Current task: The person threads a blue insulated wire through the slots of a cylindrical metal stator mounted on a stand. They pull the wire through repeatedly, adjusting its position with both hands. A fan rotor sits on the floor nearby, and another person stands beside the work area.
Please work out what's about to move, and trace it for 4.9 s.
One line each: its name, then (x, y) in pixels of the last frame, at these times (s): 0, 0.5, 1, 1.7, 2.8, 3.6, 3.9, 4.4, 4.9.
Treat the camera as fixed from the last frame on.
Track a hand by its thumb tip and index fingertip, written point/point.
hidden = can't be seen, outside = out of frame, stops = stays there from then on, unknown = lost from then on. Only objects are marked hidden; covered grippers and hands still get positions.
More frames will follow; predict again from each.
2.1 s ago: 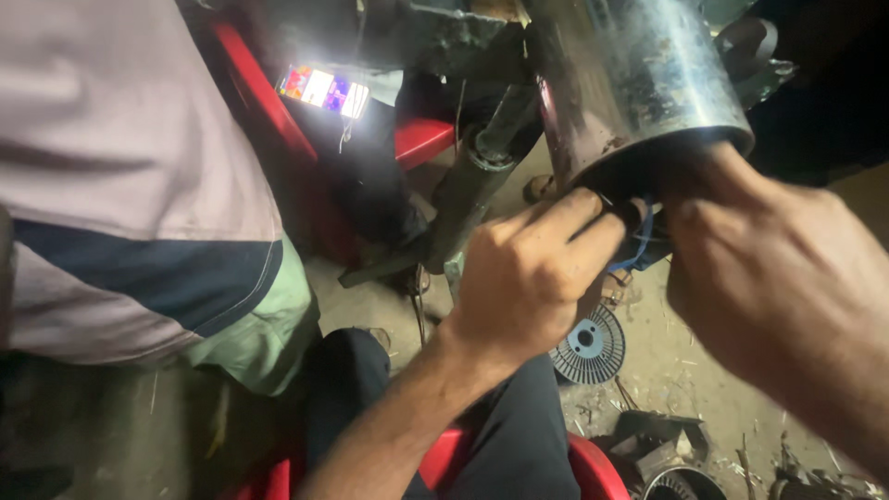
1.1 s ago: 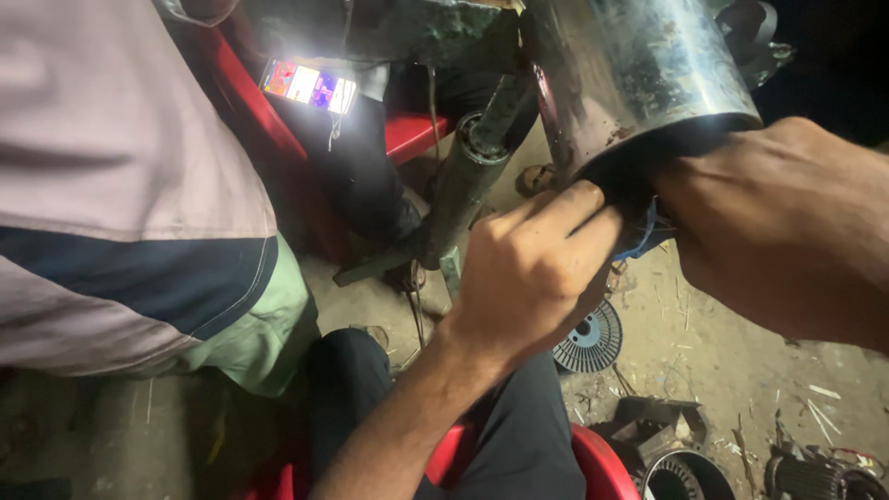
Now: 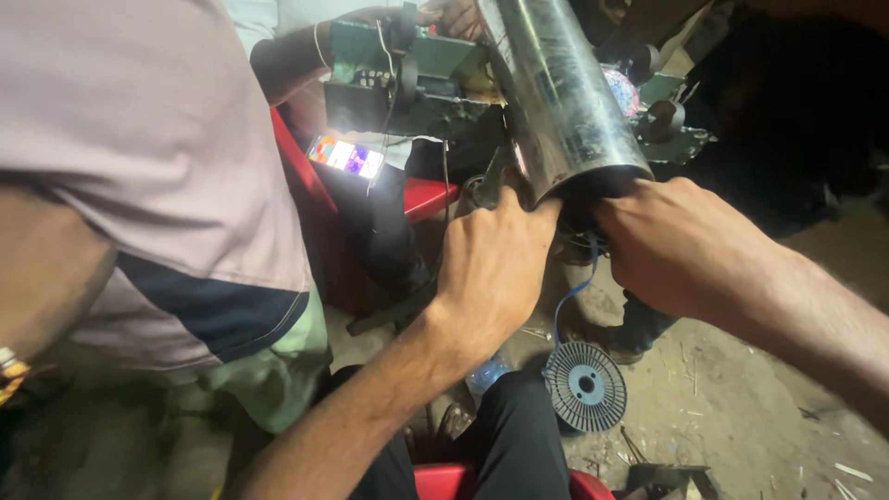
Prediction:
blue insulated wire: (589, 271) (589, 261) (591, 243) (596, 289) (581, 295) (588, 266) (588, 259) (576, 275) (607, 289)
left hand: (526, 236)/(540, 212) (551, 252)/(568, 208) (565, 232)/(575, 204) (517, 243)/(546, 213) (544, 268)/(556, 250) (555, 291)/(560, 275) (558, 285)/(562, 271) (542, 282)/(570, 250) (549, 272)/(569, 246)
right hand: (638, 243)/(625, 232) (646, 266)/(624, 219) (630, 252)/(628, 227) (632, 339)/(621, 286) (635, 301)/(628, 276) (624, 309)/(637, 293) (606, 328)/(619, 271) (622, 348)/(621, 292) (686, 297)/(690, 267)

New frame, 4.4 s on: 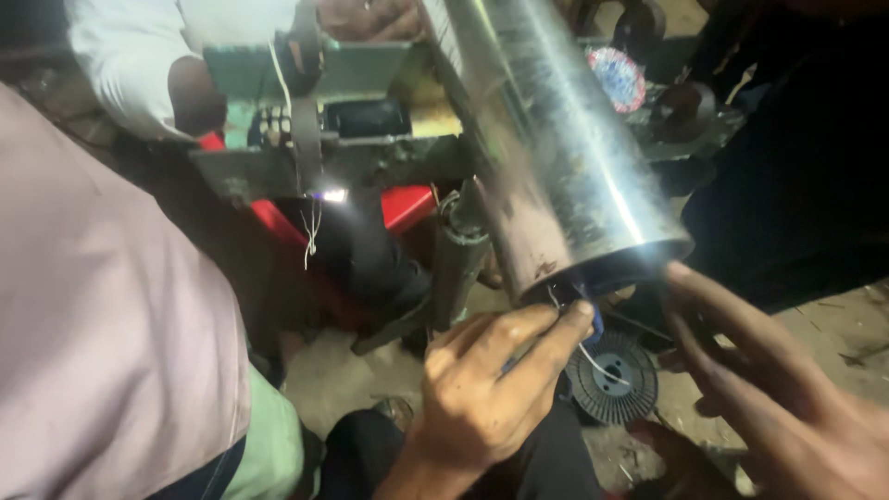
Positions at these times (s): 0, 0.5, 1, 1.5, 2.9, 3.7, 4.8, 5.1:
blue insulated wire: (593, 317) (635, 329) (639, 331) (638, 318) (639, 321) (633, 325) (635, 329) (647, 303)
left hand: (552, 338)/(583, 302) (559, 321)/(582, 294) (585, 343)/(615, 305) (576, 347)/(587, 323) (599, 328)/(610, 317) (576, 333)/(578, 328) (581, 330)/(572, 338) (593, 332)/(605, 322)
right hand: (661, 396)/(652, 325) (736, 321)/(737, 283) (687, 331)/(660, 301) (687, 345)/(666, 283) (694, 324)/(693, 291) (678, 318)/(680, 293) (705, 321)/(690, 295) (705, 318)/(679, 282)

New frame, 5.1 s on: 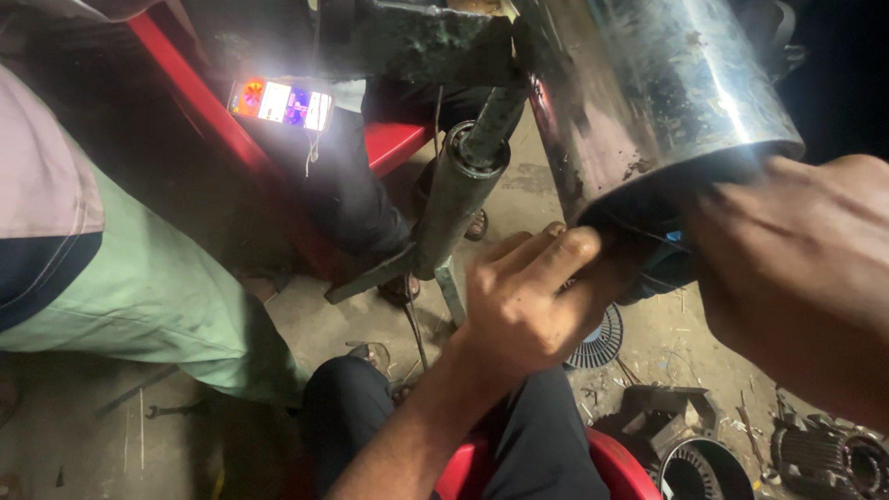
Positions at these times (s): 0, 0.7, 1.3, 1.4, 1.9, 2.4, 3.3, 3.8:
blue insulated wire: (667, 243) (659, 262) (664, 272) (662, 274) (690, 232) (653, 286) (650, 294) (685, 301)
left hand: (613, 269)/(630, 257) (618, 263)/(646, 251) (639, 259)/(644, 256) (634, 257)/(650, 249) (619, 251)/(653, 226) (542, 300)/(599, 251) (633, 265)/(671, 258) (655, 318)/(709, 281)
right hand: (717, 261)/(694, 225) (698, 239)/(692, 230) (702, 268)/(684, 233) (700, 263)/(679, 236) (738, 254)/(724, 228) (725, 289)/(725, 235) (651, 319)/(686, 282) (731, 285)/(770, 277)

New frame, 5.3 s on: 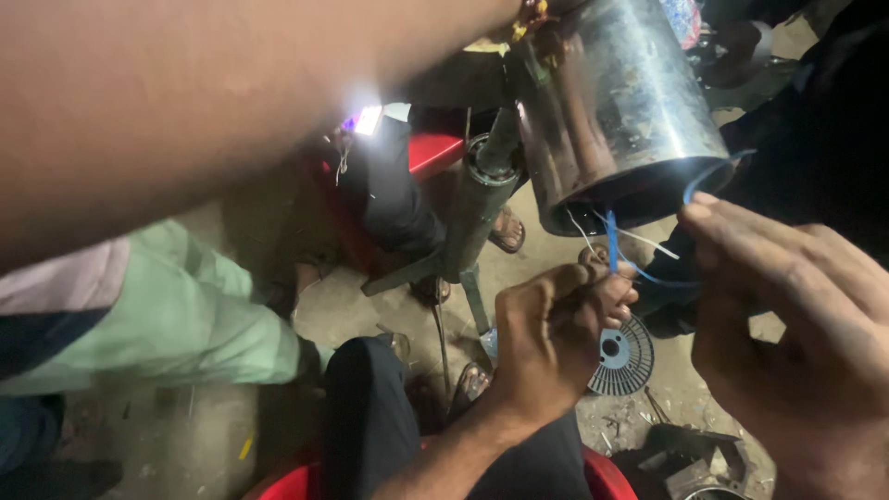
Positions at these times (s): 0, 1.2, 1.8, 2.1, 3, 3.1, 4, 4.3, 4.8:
blue insulated wire: (636, 271) (593, 244) (582, 251) (591, 258) (605, 287) (605, 289) (641, 265) (640, 250) (657, 249)
left hand: (614, 284)/(625, 276) (589, 291)/(541, 228) (583, 293)/(553, 238) (588, 296)/(560, 235) (607, 306)/(579, 264) (609, 303)/(575, 261) (615, 286)/(579, 251) (613, 288)/(608, 273) (601, 295)/(588, 314)
right hand: (724, 252)/(713, 222) (649, 214)/(639, 183) (654, 283)/(667, 254) (659, 285)/(677, 276) (669, 278)/(667, 263) (667, 281)/(667, 267) (696, 285)/(700, 272) (706, 258)/(713, 253) (702, 244)/(700, 235)

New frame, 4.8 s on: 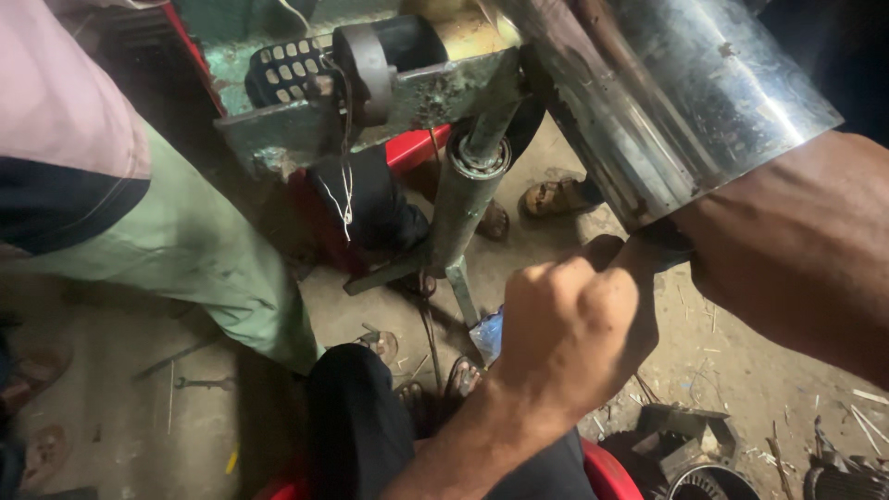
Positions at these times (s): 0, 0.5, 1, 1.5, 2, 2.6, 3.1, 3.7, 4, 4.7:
blue insulated wire: (670, 247) (666, 257) (670, 261) (665, 294) (667, 258) (657, 258) (651, 260) (649, 258) (651, 256) hidden
left hand: (614, 298)/(602, 319) (614, 282)/(602, 302) (623, 268)/(598, 306) (609, 262)/(588, 294) (621, 270)/(585, 303) (609, 263)/(600, 274) (607, 269)/(591, 282) (612, 263)/(595, 271) (595, 283)/(602, 268) (654, 272)/(628, 303)
right hand: (715, 240)/(711, 230) (698, 236)/(681, 202) (698, 234)/(697, 222) (715, 243)/(724, 239) (702, 244)/(715, 230) (705, 244)/(713, 228) (700, 237)/(706, 204) (700, 240)/(707, 220) (707, 249)/(714, 259) (750, 246)/(696, 203)

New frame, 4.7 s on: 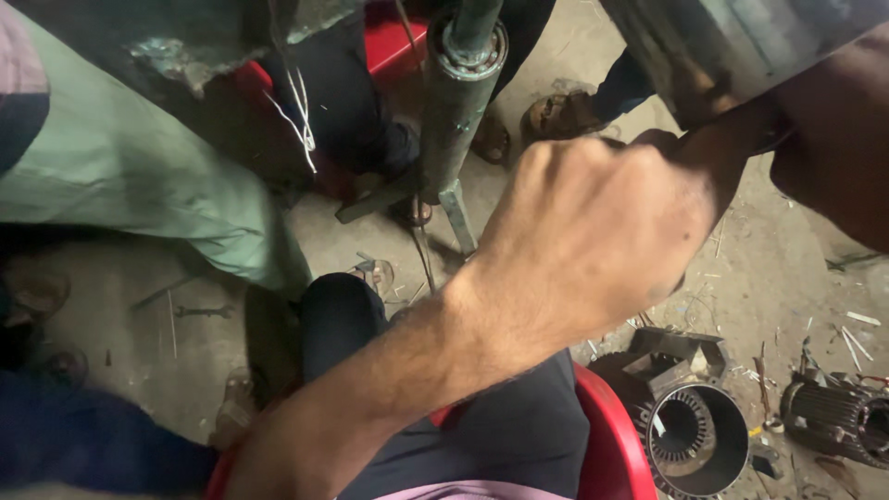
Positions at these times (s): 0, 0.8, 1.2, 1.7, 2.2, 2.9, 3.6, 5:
blue insulated wire: hidden hidden hidden hidden (701, 164) (624, 150) (626, 146) (659, 125)
thin white string: hidden hidden hidden hidden hidden (669, 190) (674, 187) (708, 183)
left hand: (683, 189)/(645, 227) (693, 148)/(684, 170) (676, 168)/(657, 212) (663, 151)/(641, 190) (628, 223)/(645, 206) (626, 195)/(657, 165) (661, 192)/(652, 184) (594, 136)/(559, 146)
right hand: (794, 158)/(735, 105) (805, 142)/(756, 88) (777, 153)/(719, 112) (713, 169)/(715, 161) (764, 157)/(696, 72) (654, 232)/(694, 189) (639, 203)/(659, 159) (697, 171)/(677, 186)

